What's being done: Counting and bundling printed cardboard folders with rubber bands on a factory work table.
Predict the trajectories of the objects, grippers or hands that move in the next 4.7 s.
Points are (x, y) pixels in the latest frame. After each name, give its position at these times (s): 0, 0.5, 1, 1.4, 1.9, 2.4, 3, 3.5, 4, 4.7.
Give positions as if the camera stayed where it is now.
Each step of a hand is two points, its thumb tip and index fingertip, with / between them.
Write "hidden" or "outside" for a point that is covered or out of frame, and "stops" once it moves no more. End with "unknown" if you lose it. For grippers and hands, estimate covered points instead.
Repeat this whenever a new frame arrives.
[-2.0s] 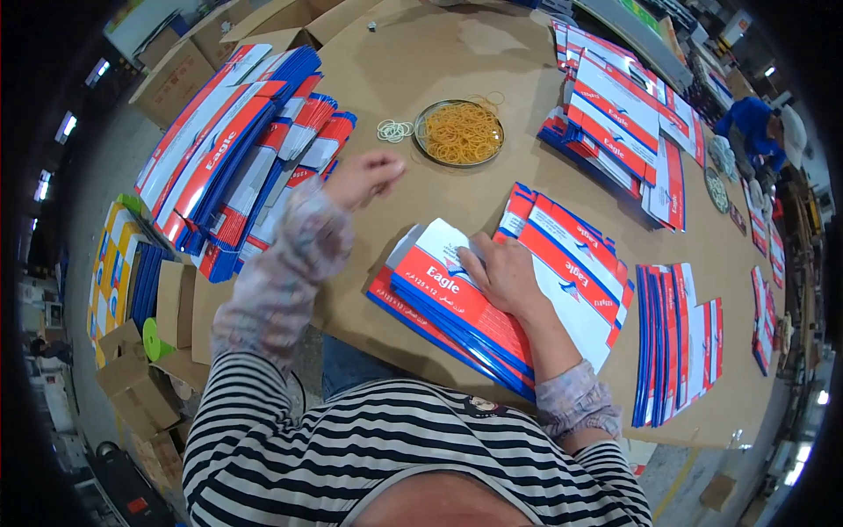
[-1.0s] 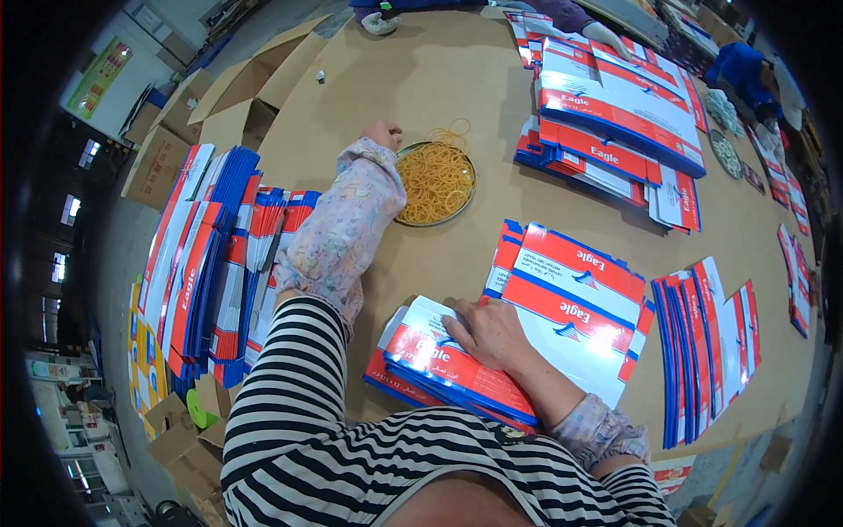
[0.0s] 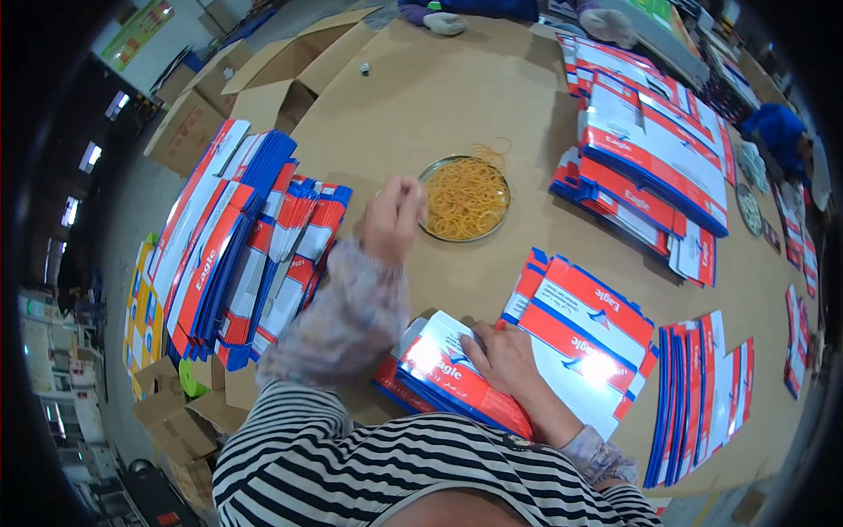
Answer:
left hand: (413, 190)/(419, 198) (341, 427)/(340, 424) (389, 328)/(391, 328) (430, 165)/(433, 153) (438, 156)/(441, 150) (450, 153)/(445, 149) (395, 360)/(391, 361) (361, 379)/(358, 353) (431, 355)/(423, 318) (430, 331)/(401, 294)
right hand: (464, 340)/(472, 328) (469, 340)/(480, 338) (466, 335)/(476, 331) (463, 335)/(472, 331) (458, 339)/(469, 338) (462, 338)/(472, 333) (461, 331)/(467, 325) (465, 327)/(476, 322) (470, 331)/(488, 326) (462, 313)/(472, 304)

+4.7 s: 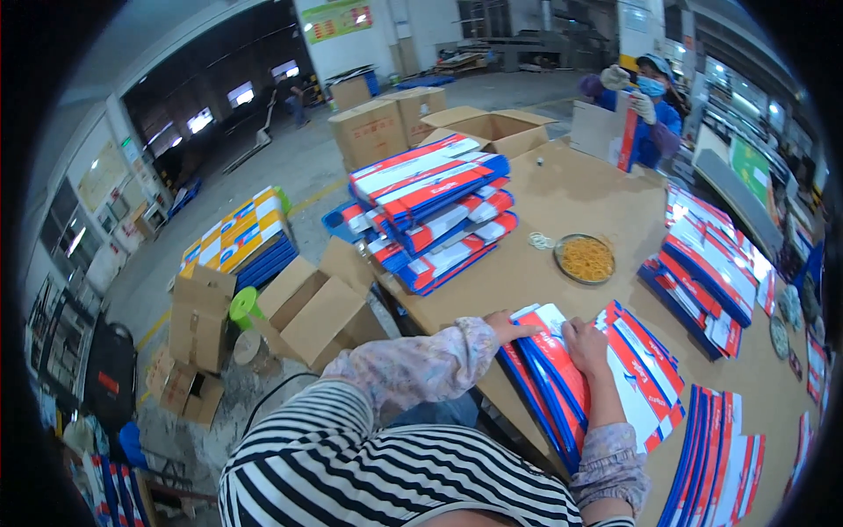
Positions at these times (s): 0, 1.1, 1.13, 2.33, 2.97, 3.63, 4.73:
large stack of Eagle cardboard folders: (595, 382) (595, 382) (595, 382) (596, 401) (590, 384) (605, 374) (580, 388)
left hand: (537, 332)/(522, 309) (529, 339)/(519, 330) (530, 339)/(521, 330) (526, 354)/(511, 348) (504, 358)/(514, 348) (501, 362)/(524, 315) (500, 345)/(503, 310)
right hand: (566, 325)/(570, 331) (556, 330)/(561, 337) (556, 331)/(561, 338) (645, 446)/(671, 449) (629, 430)/(642, 424) (606, 433)/(634, 414) (609, 414)/(606, 425)

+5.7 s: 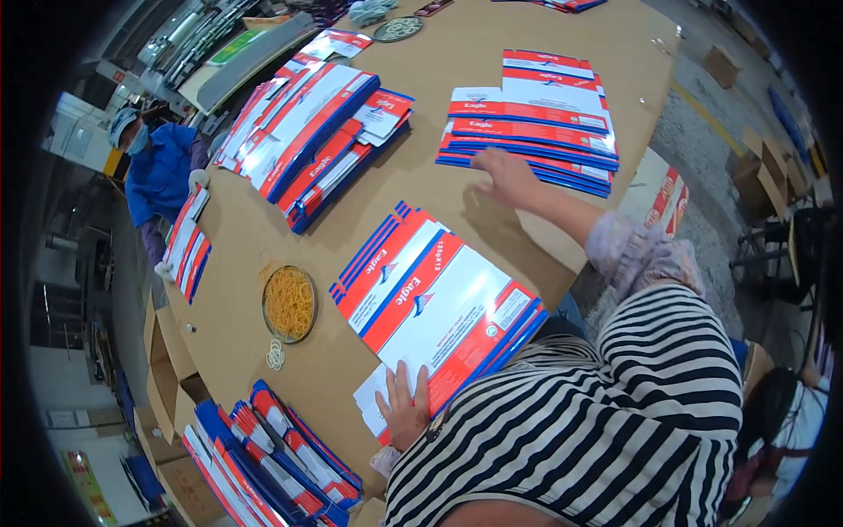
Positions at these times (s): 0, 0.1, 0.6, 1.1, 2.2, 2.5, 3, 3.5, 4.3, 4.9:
small fanned stack of Eagle folders: (537, 125) (537, 125) (535, 123) (538, 124) (547, 157) (541, 151) (555, 134) (531, 172) stops
Eagle cardboard folder: hidden hidden hidden hidden hidden hidden hidden (441, 326) (447, 329) (488, 102)
left hand: (450, 402)/(421, 369) (448, 406)/(422, 371) (451, 410)/(420, 376) (451, 413)/(425, 375) (448, 414)/(420, 380) (452, 408)/(417, 370) (464, 409)/(428, 370) (407, 392)/(381, 379) (402, 391)/(394, 390) (438, 421)/(393, 385)
right hand: (474, 190)/(478, 168) (486, 160)/(491, 137) (483, 116)/(496, 91) (472, 146)/(479, 119) (547, 270)/(510, 209) (537, 224)/(522, 178) (564, 189)/(542, 150) (492, 389)/(444, 344) (495, 387)/(457, 349) (568, 107)/(531, 99)

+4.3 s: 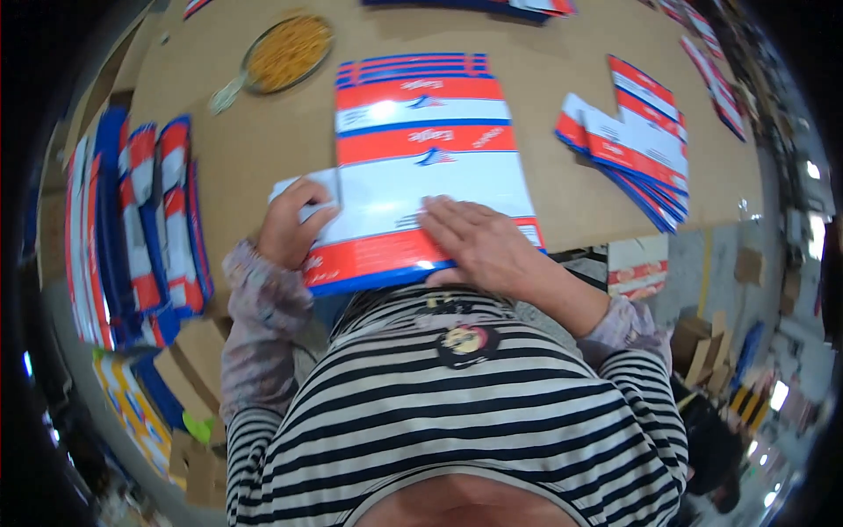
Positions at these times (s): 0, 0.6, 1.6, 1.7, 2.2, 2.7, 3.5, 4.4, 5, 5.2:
Eagle cardboard folder: (424, 187) (664, 80) (625, 128) stops
Eagle cardboard folder: hidden (428, 186) (422, 184) (421, 181) (409, 177) (373, 134) (294, 77) stops
Eagle cardboard folder: hidden hidden hidden hidden hidden hidden (414, 188) (417, 191) (411, 19) (311, 64)
left hand: (332, 211)/(324, 204) (345, 269)/(329, 197) (365, 295)/(337, 200) (363, 291)/(333, 197) (349, 230)/(323, 213) (269, 171)/(245, 180) (371, 293)/(332, 199) (347, 208)/(336, 198) (315, 238)/(301, 208) (377, 247)/(344, 195)
right hand: (433, 278)/(428, 211) (699, 153)/(687, 118) (463, 279)/(456, 200) (462, 275)/(456, 197) (448, 273)/(438, 198) (439, 195)/(381, 174) (433, 286)/(382, 207) (435, 281)/(419, 208) (526, 99)/(464, 39) (359, 96)/(316, 73)

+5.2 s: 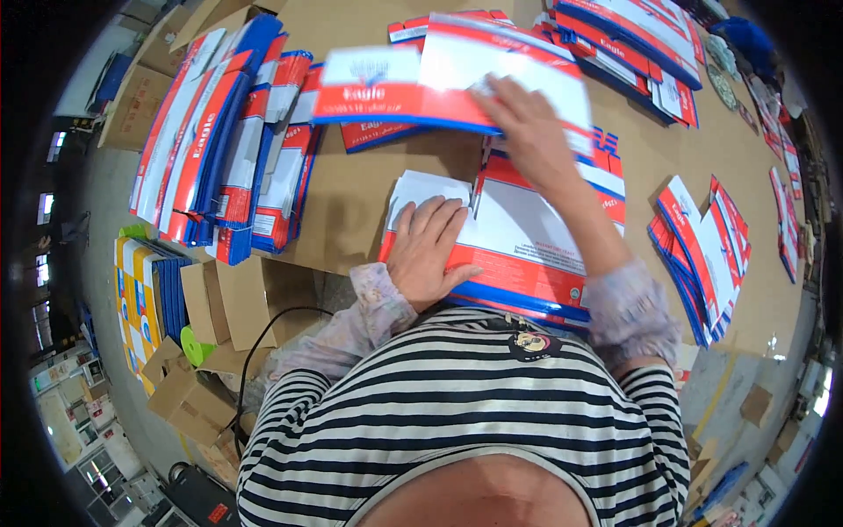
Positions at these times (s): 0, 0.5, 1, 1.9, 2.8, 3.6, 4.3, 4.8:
Eagle cardboard folder: (481, 86) (457, 88) (456, 92) (456, 92) hidden hidden hidden hidden
Eagle cardboard folder: (527, 244) (527, 244) (530, 240) (456, 71) (433, 101) (433, 101) hidden hidden
Eagle cardboard folder: hidden hidden hidden (525, 238) (535, 245) (549, 88) (448, 94) (448, 94)
left hand: (473, 269)/(462, 212) (475, 254)/(462, 206) (456, 230)/(457, 206) (458, 250)/(449, 207) (454, 235)/(454, 222) (445, 244)/(420, 193) (460, 241)/(453, 211) (459, 237)/(454, 225)
right hand: (505, 131)/(479, 94) (468, 136)/(434, 122) (525, 322)/(518, 243) (550, 120)/(519, 80) (519, 322)/(518, 256) (612, 178)/(584, 125) (513, 315)/(501, 231) (533, 322)/(523, 265)

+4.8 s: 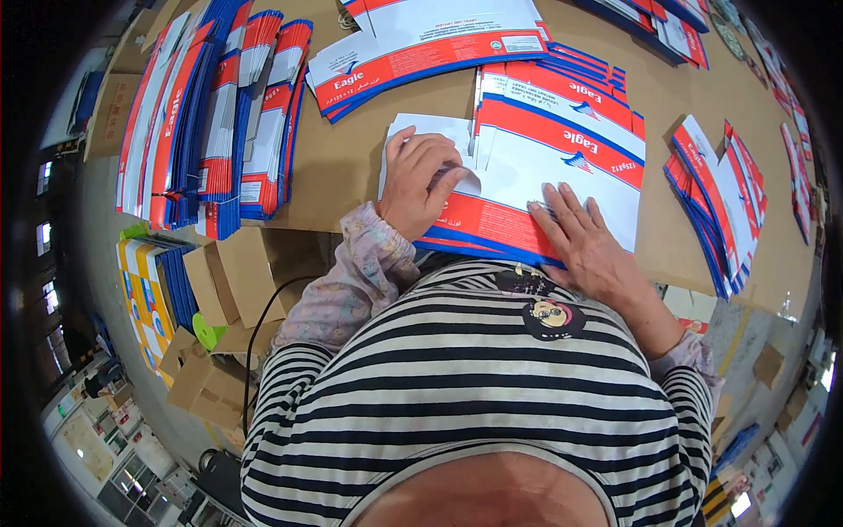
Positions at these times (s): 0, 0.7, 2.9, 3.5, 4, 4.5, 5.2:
Eagle cardboard folder: (543, 182) (430, 36) (422, 49) stops
Eagle cardboard folder: hidden (533, 194) (690, 30) (716, 183) (716, 183) (716, 183) hidden
Eagle cardboard folder: hidden hidden (536, 188) (536, 188) (542, 184) (684, 80) (707, 181)
left hand: (463, 176)/(456, 164) (473, 201)/(457, 151) (467, 261)/(461, 179) (474, 196)/(464, 154) (463, 185)/(462, 171) (431, 217)/(404, 167) (469, 194)/(455, 150)
right hand: (549, 267)/(535, 205) (484, 71)/(452, 40) (743, 106)/(734, 60) (507, 230)/(486, 143) (544, 273)/(532, 200) (741, 190)/(737, 147) (506, 238)/(480, 147)

